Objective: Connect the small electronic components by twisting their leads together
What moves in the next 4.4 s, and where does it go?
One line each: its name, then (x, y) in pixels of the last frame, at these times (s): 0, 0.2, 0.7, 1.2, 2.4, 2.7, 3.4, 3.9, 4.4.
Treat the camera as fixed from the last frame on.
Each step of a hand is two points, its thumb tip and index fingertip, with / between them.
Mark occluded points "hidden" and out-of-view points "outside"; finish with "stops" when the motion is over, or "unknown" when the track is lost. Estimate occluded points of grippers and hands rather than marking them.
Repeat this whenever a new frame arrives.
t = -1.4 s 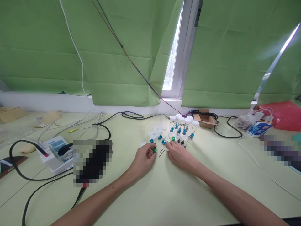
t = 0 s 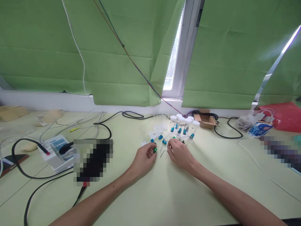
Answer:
green component with metal lead: (155, 150) (155, 150) (157, 152) (158, 152) (158, 153) (159, 152) (156, 149) (154, 147) (151, 144)
left hand: (156, 153)/(158, 149) (156, 153)/(158, 149) (158, 155)/(160, 151) (159, 156)/(161, 151) (161, 156)/(161, 152) (162, 154)/(162, 152) (160, 151)/(159, 150) (156, 148)/(157, 147) (154, 144)/(154, 144)
right hand: (170, 145)/(169, 149) (170, 144)/(169, 147) (169, 143)/(167, 146) (168, 144)/(167, 147) (168, 144)/(166, 148) (168, 144)/(166, 148) (167, 147)/(162, 145) (166, 151)/(165, 154) (166, 151)/(166, 154)

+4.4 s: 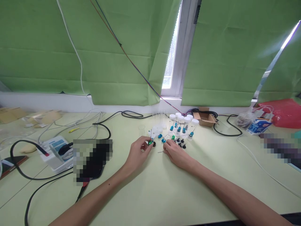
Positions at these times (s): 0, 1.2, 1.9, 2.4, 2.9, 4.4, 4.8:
green component with metal lead: (150, 143) (150, 144) (150, 143) (150, 144) (151, 144) (156, 151) (158, 153)
left hand: (153, 143)/(153, 143) (153, 144)/(153, 143) (153, 144)/(153, 143) (153, 145)/(153, 143) (154, 146)/(154, 144) (161, 151)/(160, 151) (162, 153)/(162, 153)
right hand: (165, 150)/(165, 153) (165, 150)/(164, 153) (156, 154)/(153, 147) (156, 154)/(152, 148) (157, 154)/(154, 150) (160, 147)/(160, 150) (160, 149)/(159, 152)

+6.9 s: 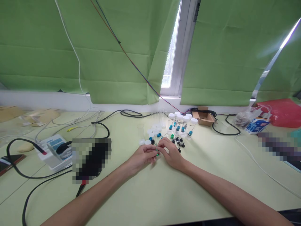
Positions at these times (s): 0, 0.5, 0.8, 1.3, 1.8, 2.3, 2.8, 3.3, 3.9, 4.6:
thin bent metal lead: hidden (161, 152) (161, 151) (160, 150) (160, 149) (160, 144) (159, 146) (158, 147) (158, 149) hidden
left hand: (160, 152)/(162, 151) (159, 151)/(160, 150) (159, 149)/(158, 149) (159, 149)/(158, 149) (158, 145)/(159, 149) (158, 145)/(159, 150) (158, 146)/(159, 150) (157, 145)/(159, 150) (158, 146)/(158, 152) (158, 147)/(156, 155)
right hand: (159, 147)/(159, 151) (162, 144)/(161, 147) (162, 149)/(161, 151) (162, 150)/(162, 153) (165, 148)/(164, 153) (164, 145)/(162, 147) (162, 146)/(160, 150) (162, 146)/(160, 151) (163, 147)/(160, 152) (165, 148)/(161, 155)

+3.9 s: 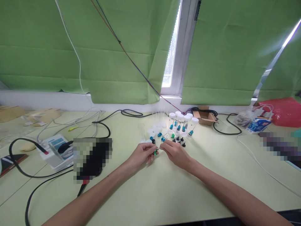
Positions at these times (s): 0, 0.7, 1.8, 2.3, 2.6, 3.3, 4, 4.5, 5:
green component with metal lead: (156, 153) (155, 153) (155, 154) (156, 154) (156, 153) (155, 150) (155, 146) stops
left hand: (158, 146)/(159, 152) (159, 146)/(157, 154) (158, 147)/(156, 155) (159, 147)/(157, 155) (158, 146)/(158, 154) (156, 145)/(157, 152) (157, 148)/(158, 145) stops
right hand: (163, 147)/(161, 151) (166, 148)/(162, 154) (159, 151)/(156, 153) (157, 151)/(157, 155) (159, 148)/(159, 155) (161, 147)/(157, 152) (158, 154)/(155, 157) (158, 156)/(156, 158) (158, 156)/(156, 158)

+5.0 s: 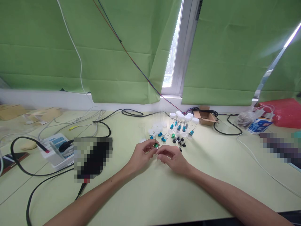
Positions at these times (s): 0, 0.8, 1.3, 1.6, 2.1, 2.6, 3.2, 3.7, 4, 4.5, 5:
thin bent metal lead: hidden hidden hidden hidden hidden (160, 151) (161, 145) (160, 145) (160, 146) (159, 143) (159, 143)
right hand: (158, 156)/(156, 157) (156, 159)/(159, 157) (156, 160)/(159, 160) (158, 158)/(161, 161) (161, 154)/(161, 162) (163, 150)/(161, 156) (167, 140)/(165, 146) (165, 139)/(165, 144) (165, 139)/(166, 144) (164, 142)/(164, 141) (164, 143)/(163, 146)

